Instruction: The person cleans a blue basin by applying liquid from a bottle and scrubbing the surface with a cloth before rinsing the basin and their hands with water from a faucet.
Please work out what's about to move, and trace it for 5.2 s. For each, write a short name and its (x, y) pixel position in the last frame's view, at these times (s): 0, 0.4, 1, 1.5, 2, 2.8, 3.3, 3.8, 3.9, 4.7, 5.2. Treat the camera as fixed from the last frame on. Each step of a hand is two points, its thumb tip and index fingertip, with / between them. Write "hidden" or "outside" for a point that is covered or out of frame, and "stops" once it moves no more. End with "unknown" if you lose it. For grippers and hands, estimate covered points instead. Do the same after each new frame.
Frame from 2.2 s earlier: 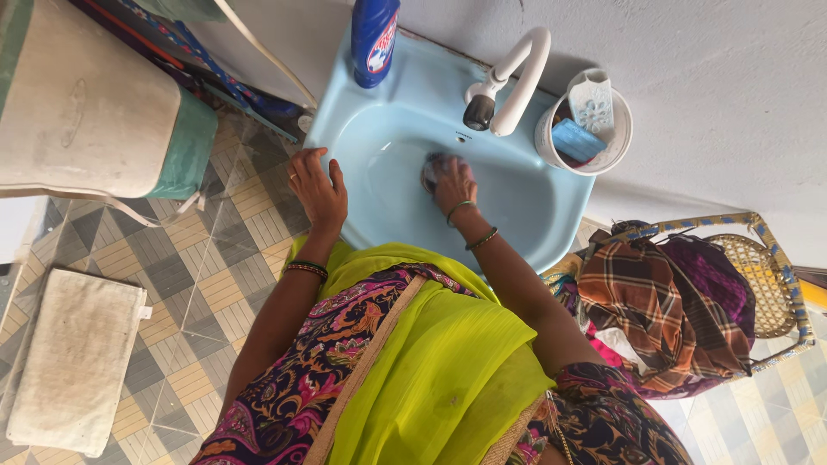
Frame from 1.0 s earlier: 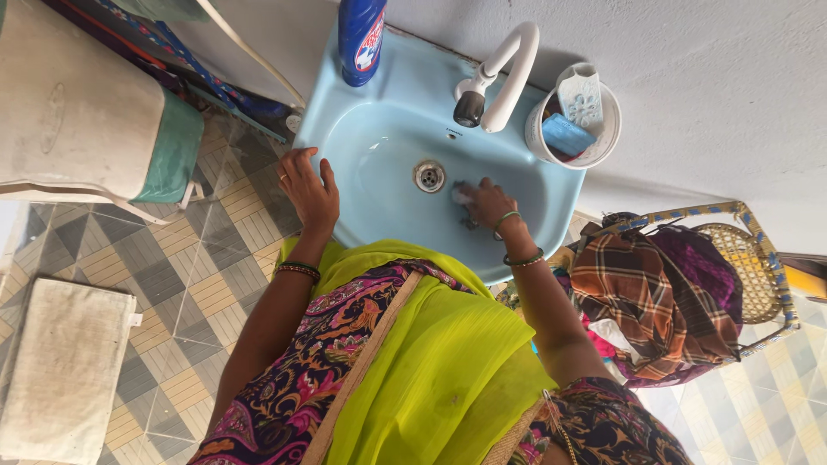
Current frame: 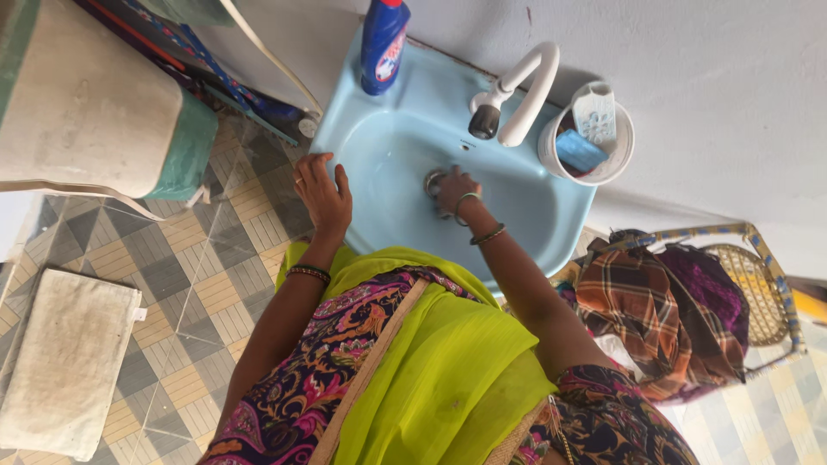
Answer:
pink and black mesh scrubber: (445, 194) (468, 193) (436, 215) (465, 188) (435, 182) (441, 181) (451, 165) (441, 183) (458, 161) (460, 173) (442, 170)
left hand: (340, 166)/(331, 155) (339, 165)/(329, 153) (339, 165)/(328, 152) (338, 164)/(328, 154) (339, 165)/(329, 153) (340, 167)/(330, 155) (353, 160)/(346, 155) (358, 152)/(352, 143) (349, 153)/(345, 143) (350, 163)/(345, 150) (345, 161)/(340, 148)
right hand: (441, 195)/(436, 184) (468, 198)/(459, 179) (450, 217)/(436, 199) (462, 204)/(460, 188) (441, 197)/(428, 173) (442, 202)/(429, 186) (441, 176)/(442, 160) (442, 197)/(434, 186) (448, 188)/(435, 170) (458, 184)/(454, 160) (437, 194)/(436, 176)

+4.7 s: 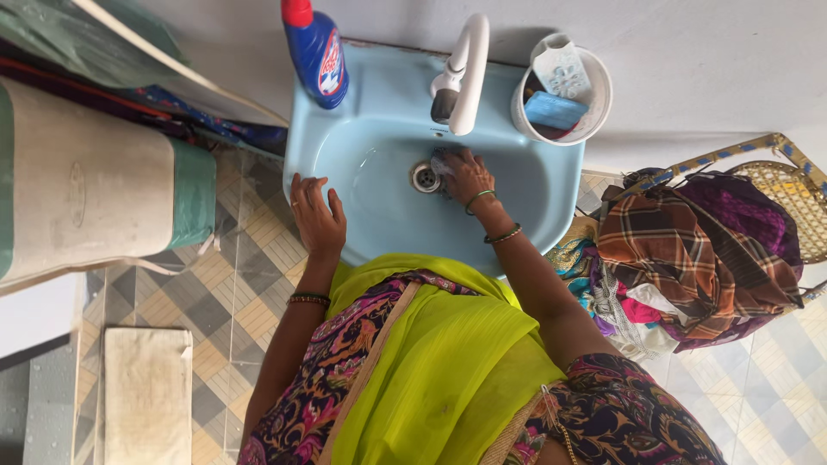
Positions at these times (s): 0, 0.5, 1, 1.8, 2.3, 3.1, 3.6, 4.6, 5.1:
pink and black mesh scrubber: (447, 168) (431, 167) (442, 207) (420, 200) (424, 175) (412, 198) (413, 200) (455, 171) (407, 189)
right hand: (448, 179)/(438, 157) (431, 193)/(427, 175) (448, 217)/(436, 197) (421, 213)/(407, 194) (426, 193)/(409, 177) (421, 206)/(401, 194) (421, 207)/(401, 190) (452, 189)/(442, 164) (418, 198)/(401, 176)

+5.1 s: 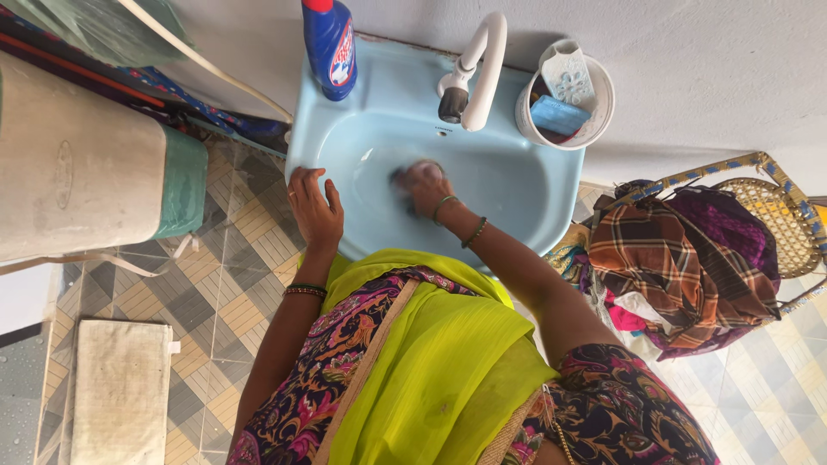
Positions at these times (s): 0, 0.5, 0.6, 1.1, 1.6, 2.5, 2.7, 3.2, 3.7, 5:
pink and black mesh scrubber: (408, 186) (410, 206) (413, 193) (408, 219) (455, 173) (426, 171) (411, 197) (436, 203) (462, 184) (457, 182)
right hand: (419, 195)/(403, 172) (423, 214)/(401, 194) (422, 202)/(399, 187) (414, 220)/(393, 210) (456, 184)/(449, 162) (427, 180)/(414, 165) (421, 203)/(402, 196) (440, 205)/(423, 193) (466, 190)/(456, 175) (459, 187)/(450, 172)

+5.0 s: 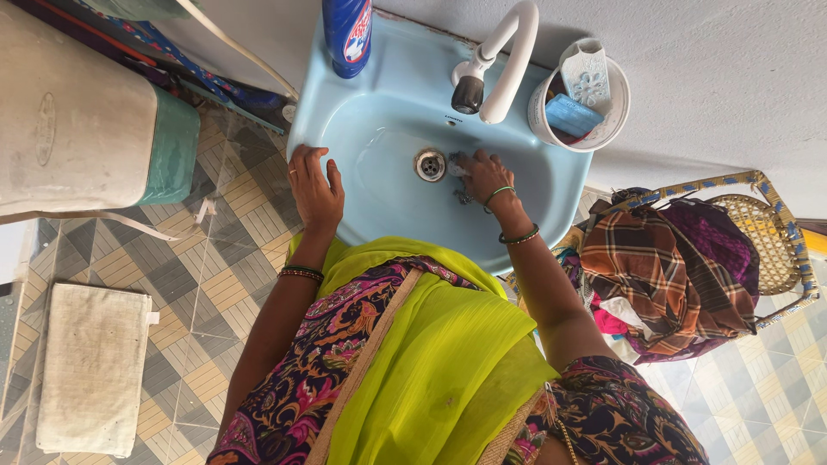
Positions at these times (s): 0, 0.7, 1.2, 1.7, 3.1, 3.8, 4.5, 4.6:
pink and black mesh scrubber: (464, 173) (464, 177) (466, 180) (480, 189) (592, 109) stops
right hand: (465, 178)/(457, 162) (467, 185)/(459, 168) (470, 186)/(461, 169) (494, 176)/(473, 157) (561, 137)/(644, 139) (466, 80)/(449, 102) (457, 118)/(444, 132) (459, 118)/(446, 127)

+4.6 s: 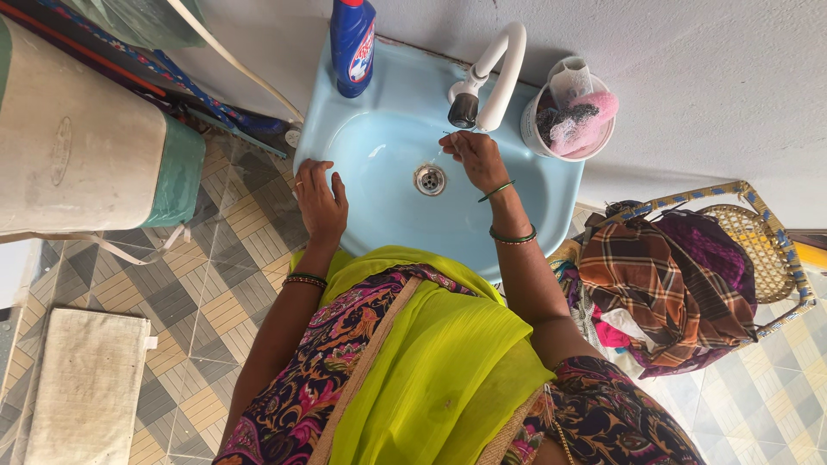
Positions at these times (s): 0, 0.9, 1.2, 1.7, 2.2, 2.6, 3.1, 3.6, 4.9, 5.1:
right hand: (456, 134)/(444, 143) (461, 135)/(451, 134) (457, 137)/(450, 135) (469, 124)/(490, 123) (465, 109)/(476, 106) (450, 129)/(466, 118) (453, 103)/(464, 101) (449, 134)/(436, 142) (453, 123)/(451, 155) (458, 126)/(444, 148)

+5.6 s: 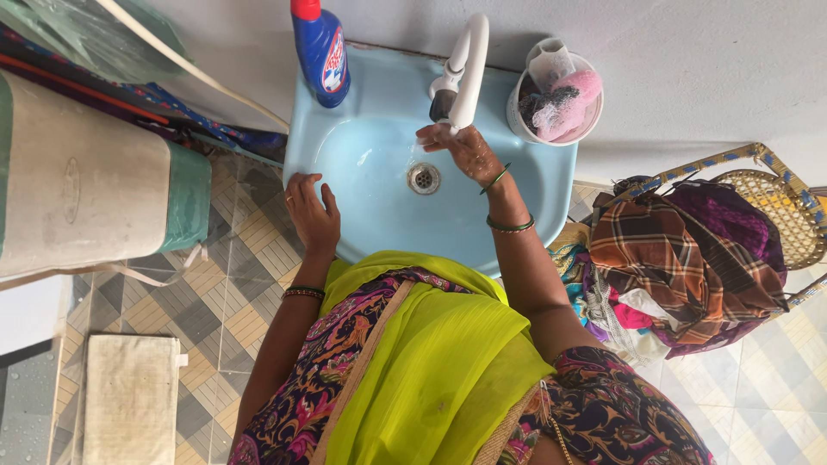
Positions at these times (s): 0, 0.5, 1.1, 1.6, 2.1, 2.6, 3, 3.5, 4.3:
left hand: (325, 186)/(318, 176) (352, 195)/(350, 184) (450, 133)/(457, 138) (463, 155)/(472, 150) (455, 161)/(458, 162) (466, 171)/(473, 153) (406, 179)/(407, 182) (400, 179)/(402, 174) (437, 188)/(439, 197)
right hand: (455, 151)/(435, 135) (438, 130)/(429, 138) (439, 129)/(431, 145) (431, 132)/(413, 137) (448, 128)/(427, 115) (436, 136)/(423, 153) (439, 164)/(427, 157) (448, 102)/(447, 133) (549, 152)/(552, 147)

